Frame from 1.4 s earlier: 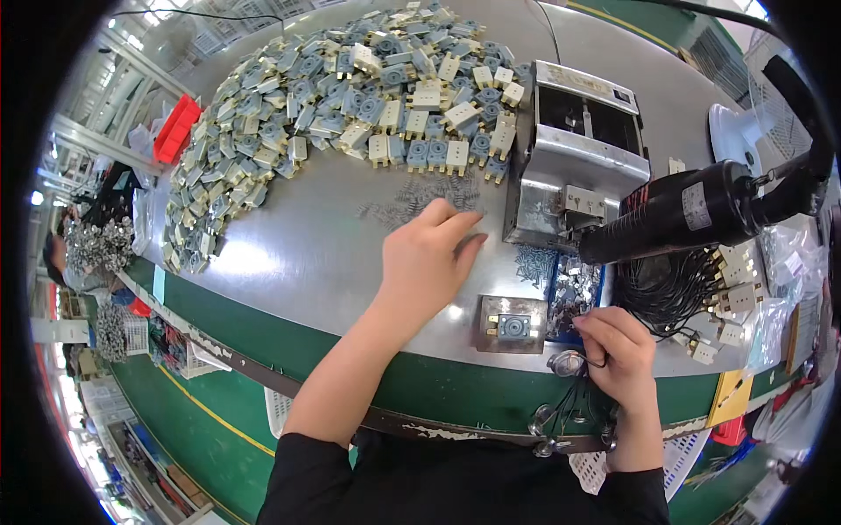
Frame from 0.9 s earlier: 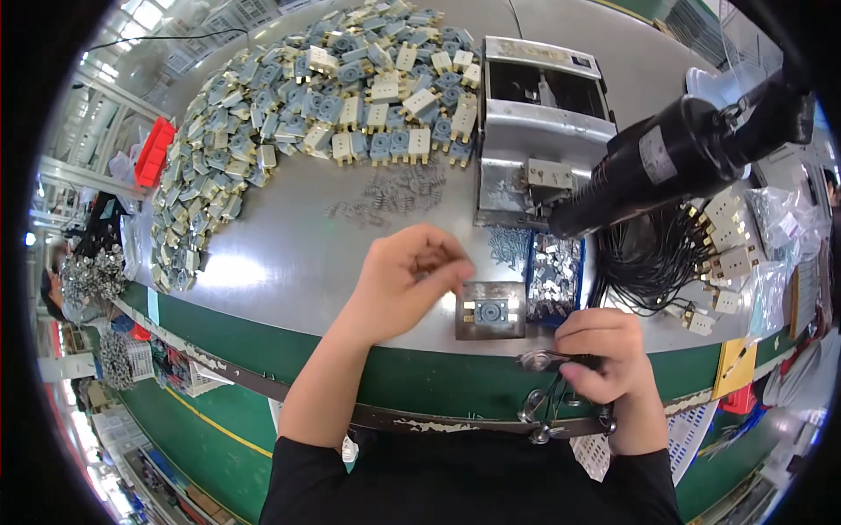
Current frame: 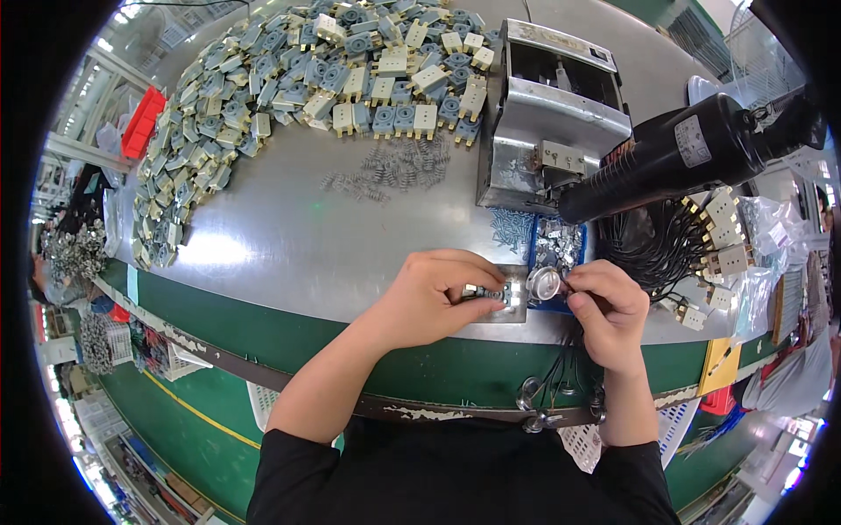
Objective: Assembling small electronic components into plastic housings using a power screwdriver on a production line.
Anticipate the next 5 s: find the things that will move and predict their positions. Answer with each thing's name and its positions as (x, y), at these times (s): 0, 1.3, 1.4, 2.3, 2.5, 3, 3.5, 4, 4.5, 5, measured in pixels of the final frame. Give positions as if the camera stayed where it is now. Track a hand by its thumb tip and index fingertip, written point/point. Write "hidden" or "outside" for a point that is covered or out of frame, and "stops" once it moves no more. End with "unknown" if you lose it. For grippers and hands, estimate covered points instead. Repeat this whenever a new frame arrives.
black power screwdriver: (666, 157) (666, 157) (666, 157) (666, 157) (666, 157) (666, 157) (667, 178) (698, 124) (680, 110) (676, 119)
round metal capsule with black lead: (544, 282) (499, 298) (500, 298) (497, 295) (497, 295) (497, 296) (504, 296) (502, 299) stops
right hand: (565, 297)/(564, 281) (534, 300)/(522, 288) (539, 301)/(523, 287) (533, 279)/(519, 261) (526, 283)/(513, 250) (520, 291)/(518, 264) (714, 206)/(651, 88) (803, 178)/(671, 49) (781, 147)/(645, 50) (776, 155)/(640, 54)

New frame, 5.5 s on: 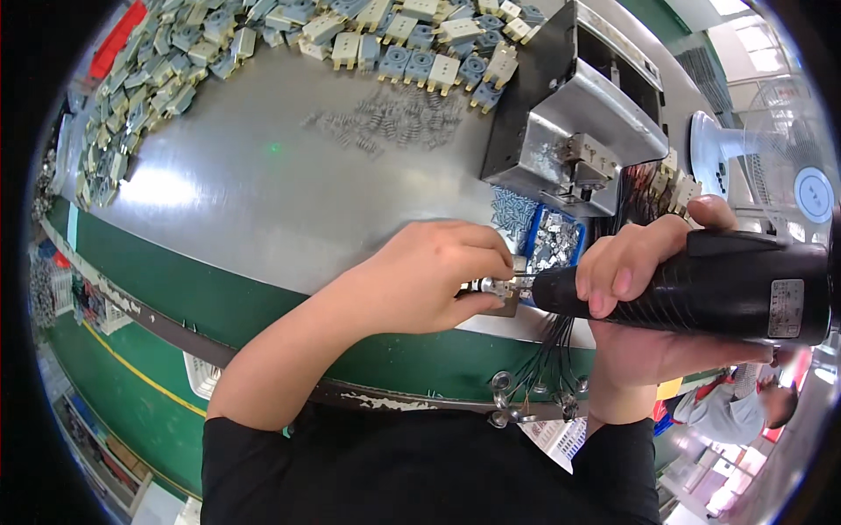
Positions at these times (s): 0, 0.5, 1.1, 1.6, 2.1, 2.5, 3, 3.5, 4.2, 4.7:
black power screwdriver: (690, 291) (663, 307) (650, 348) (747, 193) (741, 172) (738, 172) (736, 174) (734, 179) (668, 279) (643, 292)
right hand: (771, 385)/(696, 166) (743, 409)/(674, 191) (688, 444)/(666, 251) (812, 290)/(756, 107) (810, 248)/(726, 91) (810, 244)/(722, 90) (808, 250)/(724, 98) (803, 263)/(714, 107) (774, 379)/(668, 126) (750, 408)/(647, 152)

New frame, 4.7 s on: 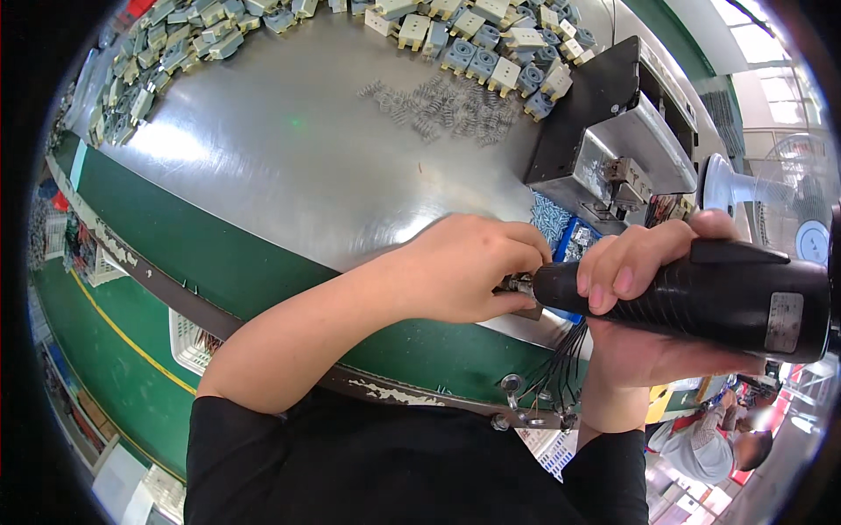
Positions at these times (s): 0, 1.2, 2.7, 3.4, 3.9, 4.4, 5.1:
black power screwdriver: (690, 294) (706, 221) (728, 229) stops
round metal capsule with black lead: hidden hidden hidden (592, 340) (663, 399) (541, 307) (525, 339)
left hand: (522, 305)/(523, 280) (517, 305)/(542, 285) (524, 345)/(537, 314) (520, 355)/(534, 346) (519, 355)/(534, 348) (541, 347)/(546, 317) (548, 322)/(527, 339)
right hand: (763, 399)/(700, 182) (789, 313)/(709, 150) (706, 259)/(744, 265) (592, 351)/(604, 352) (656, 357)/(638, 348) (559, 329)/(567, 328) (553, 348)/(557, 339)

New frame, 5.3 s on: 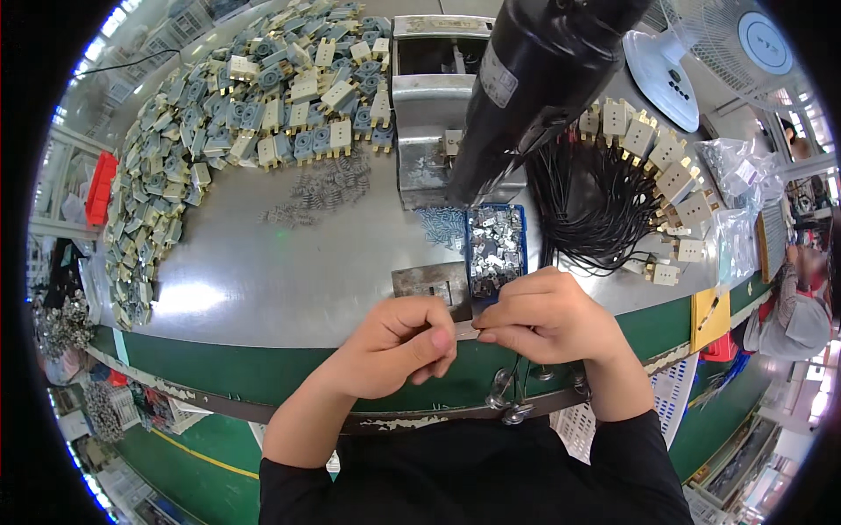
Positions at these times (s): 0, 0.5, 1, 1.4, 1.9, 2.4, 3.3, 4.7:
round metal capsule with black lead: (449, 343) (480, 330) (472, 350) (465, 351) (470, 322) (475, 277) (475, 289) (489, 287)
left hand: (443, 329)/(445, 346) (482, 331)/(500, 314) (476, 376)/(480, 334) (473, 390)/(459, 339) (457, 318)/(460, 308) (467, 287)/(477, 275) (473, 295)/(479, 289) (199, 251)/(199, 227)
right hand: (487, 337)/(483, 329) (507, 328)/(507, 319) (500, 346)/(507, 330) (487, 343)/(496, 331) (489, 312)/(494, 306) (518, 302)/(494, 261) (515, 308)/(484, 270) (518, 282)/(505, 266)

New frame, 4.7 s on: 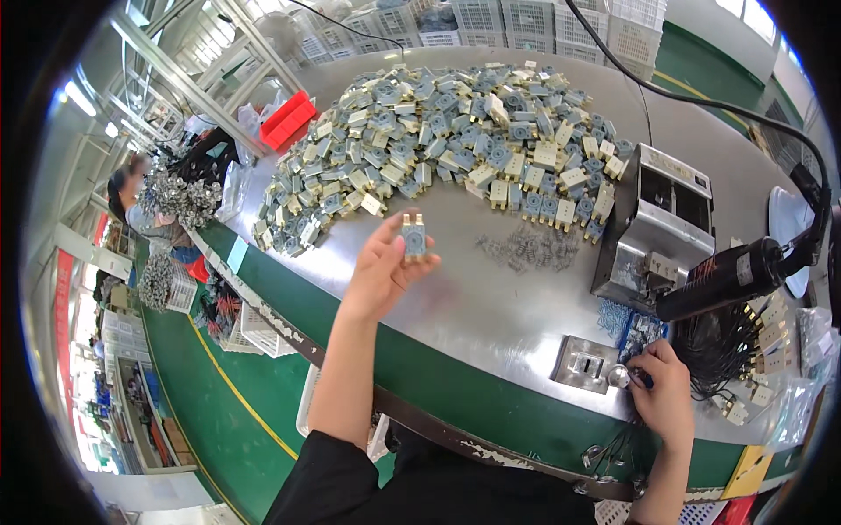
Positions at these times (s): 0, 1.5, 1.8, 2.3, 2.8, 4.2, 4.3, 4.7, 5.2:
grey and cream plastic housing: (414, 239) (585, 366) stops
round metal capsule with black lead: (618, 377) (651, 387) (650, 387) (627, 385) (623, 386) (633, 355) (614, 358) (586, 368) (587, 365)
left hand: (406, 235)/(407, 216) (581, 379)/(580, 367) (579, 369)/(582, 354) (551, 276)/(548, 267) (549, 312)/(553, 299) (580, 381)/(587, 360) (580, 386)/(588, 355) stops
right hand: (639, 381)/(637, 364) (651, 367)/(656, 358) (650, 378)/(651, 367) (641, 383)/(641, 372) (643, 384)/(641, 373) (646, 372)/(648, 356) (635, 372)/(636, 357) (613, 377)/(609, 366) (616, 380)/(607, 366)

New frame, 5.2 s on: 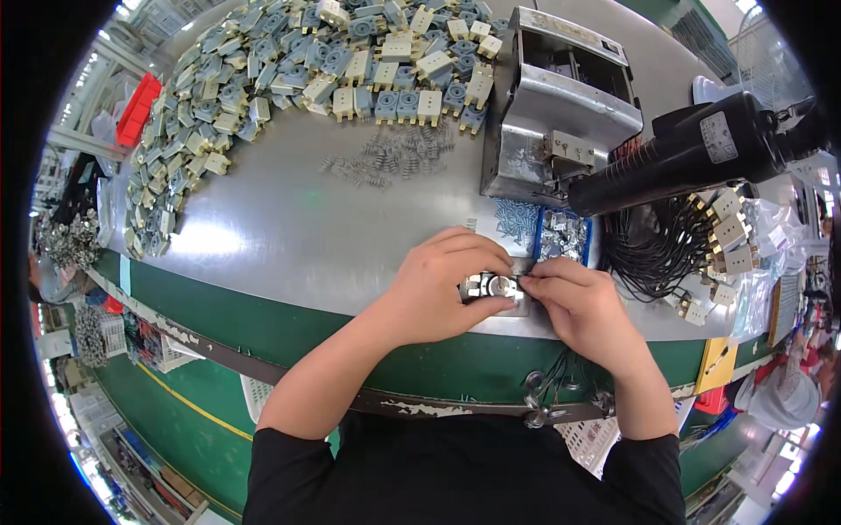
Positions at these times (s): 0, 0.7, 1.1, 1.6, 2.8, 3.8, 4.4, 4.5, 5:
black power screwdriver: (681, 157) (681, 157) (681, 157) (681, 157) (712, 124) (689, 146) (654, 265) (651, 275) (632, 300)
right hand: (542, 296)/(526, 283) (551, 287)/(533, 271) (539, 272)/(532, 263) (532, 293)/(523, 274) (789, 182)/(650, 50) (782, 199)/(649, 62) (730, 366)/(626, 143) (716, 384)/(624, 165) (559, 355)/(606, 242)

